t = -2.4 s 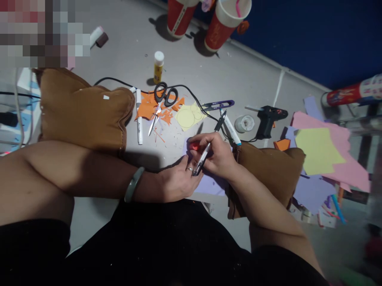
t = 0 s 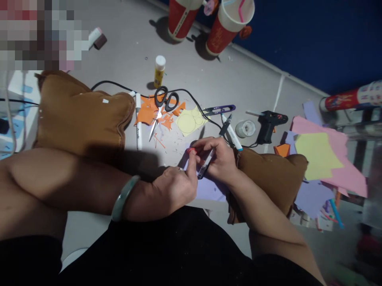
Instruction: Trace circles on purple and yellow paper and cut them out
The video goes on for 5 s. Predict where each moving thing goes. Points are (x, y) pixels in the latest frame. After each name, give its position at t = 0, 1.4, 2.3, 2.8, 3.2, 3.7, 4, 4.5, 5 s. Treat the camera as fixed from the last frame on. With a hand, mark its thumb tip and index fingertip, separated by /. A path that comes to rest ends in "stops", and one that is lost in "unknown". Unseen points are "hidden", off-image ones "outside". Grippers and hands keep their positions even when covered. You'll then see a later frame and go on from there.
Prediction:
black and clear gel pen: (213, 151) (215, 149) (262, 149) (206, 107) (198, 111) (202, 110) (214, 113) (225, 119) (240, 155)
left hand: (183, 175)/(185, 165) (187, 177)/(186, 172) (186, 176)/(186, 170) (187, 175)/(185, 170) (189, 174)/(188, 169) (190, 177)/(186, 169) (188, 176)/(187, 174) (187, 177)/(183, 175) (186, 177)/(184, 172)
right hand: (193, 155)/(205, 152) (194, 157)/(206, 156) (227, 141)/(219, 132) (188, 135)/(190, 135) (187, 137)/(189, 138) (189, 136)/(190, 136) (192, 137)/(195, 138) (195, 138)/(202, 137) (204, 149)/(210, 153)

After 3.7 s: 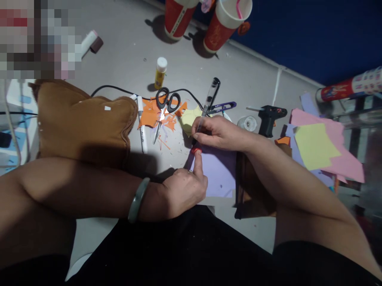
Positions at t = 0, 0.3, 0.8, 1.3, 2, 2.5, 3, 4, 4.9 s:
black and clear gel pen: (206, 110) (218, 112) (230, 118) (246, 152) (240, 175) (229, 186) (216, 198) (242, 176) (226, 120)
left hand: (198, 177)/(192, 169) (196, 177)/(193, 174) (194, 178)/(189, 175) (193, 177)/(190, 172) (202, 175)/(203, 164) (199, 175)/(210, 160) (202, 175)/(228, 157) (202, 175)/(227, 156) (202, 176)/(219, 160)
right hand: (194, 136)/(194, 136) (197, 137)/(200, 138) (200, 138)/(207, 136) (210, 148)/(216, 152) (209, 163)/(210, 164) (200, 171)/(200, 166) (197, 171)/(192, 162) (209, 164)/(207, 165) (197, 138)/(205, 139)

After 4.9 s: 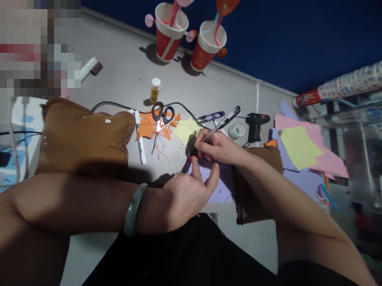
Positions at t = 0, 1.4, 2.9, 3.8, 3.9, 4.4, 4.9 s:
black and clear gel pen: (217, 129) (210, 161) (211, 165) (212, 167) stops
small red round cap: (193, 159) (195, 157) (199, 159) stops
left hand: (200, 183)/(215, 166) (206, 195)/(200, 189) (192, 186)/(197, 174) stops
right hand: (192, 146)/(199, 147) (195, 161)/(194, 156) (200, 161)/(198, 159) (199, 162)/(199, 159) stops

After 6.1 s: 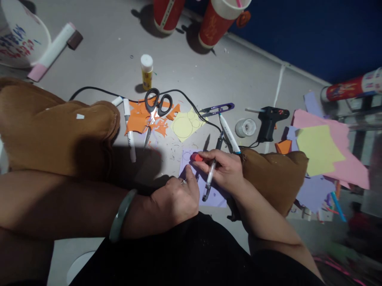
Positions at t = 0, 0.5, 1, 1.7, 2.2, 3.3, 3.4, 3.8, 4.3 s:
black and clear gel pen: (213, 168) (213, 168) (212, 168) (258, 172) (233, 119) (219, 119) (223, 120) (236, 132) (249, 158)
right hand: (194, 162)/(197, 158) (197, 161)/(197, 158) (197, 162)/(196, 157) (228, 156)/(215, 134) (195, 141)/(201, 145) (194, 144)/(199, 147) (195, 144)/(200, 146) (198, 145)/(206, 146) (209, 152)/(213, 158)

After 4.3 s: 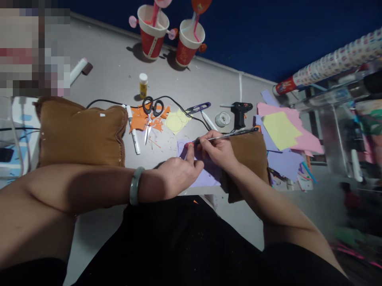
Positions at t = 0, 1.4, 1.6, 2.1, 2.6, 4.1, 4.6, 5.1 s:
black and clear gel pen: (227, 136) (211, 173) (206, 175) (203, 177) (221, 163) (260, 151) (250, 133) (260, 132)
small red round cap: (190, 145) hidden hidden hidden hidden (244, 137) (237, 122) (245, 118)
left hand: (191, 167)/(192, 161) (182, 155)/(189, 146) stops
right hand: (198, 137)/(203, 143) (193, 158)/(194, 162) (189, 158)/(190, 162) (188, 159)/(191, 165) (200, 150)/(199, 153) (245, 137)/(249, 132) (237, 124)/(240, 116) (247, 117)/(253, 114)

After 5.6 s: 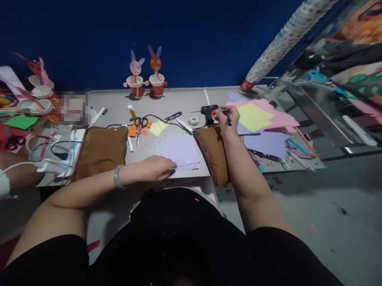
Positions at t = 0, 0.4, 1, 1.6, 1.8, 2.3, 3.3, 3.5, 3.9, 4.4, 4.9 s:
black and clear gel pen: (229, 118) (208, 121) (207, 122) (220, 130) (224, 129) (219, 118) (217, 113) stops
small red round cap: (214, 113) hidden hidden (201, 120) stops
purple paper sheet: (180, 152) (180, 152) (179, 153) (176, 154) (175, 154) (166, 149) (159, 136) (162, 137) (164, 149) (167, 148) (167, 142)
purple thread snips: (173, 117) (173, 117) (173, 117) (173, 117) (173, 117) (173, 117) (170, 115) (176, 103) (173, 119) (174, 122) (178, 114)
left hand: (169, 171)/(172, 173) (160, 153)/(157, 144) (163, 149)/(159, 143) (164, 148)/(161, 140) (163, 149)/(160, 144) (155, 138)/(151, 132) (152, 121)/(151, 118) (155, 123)/(153, 120) (164, 133)/(163, 131) (164, 132)/(162, 133) (117, 128)/(118, 131)
right hand: (216, 110)/(220, 108) (202, 119)/(202, 116) (201, 119)/(199, 116) (214, 119)/(211, 119) (223, 121)/(219, 117) (221, 114)/(219, 111) (176, 115)/(173, 112) (180, 108)/(178, 105) (164, 128)/(169, 127) (169, 130)/(172, 130) (173, 122)/(174, 119)

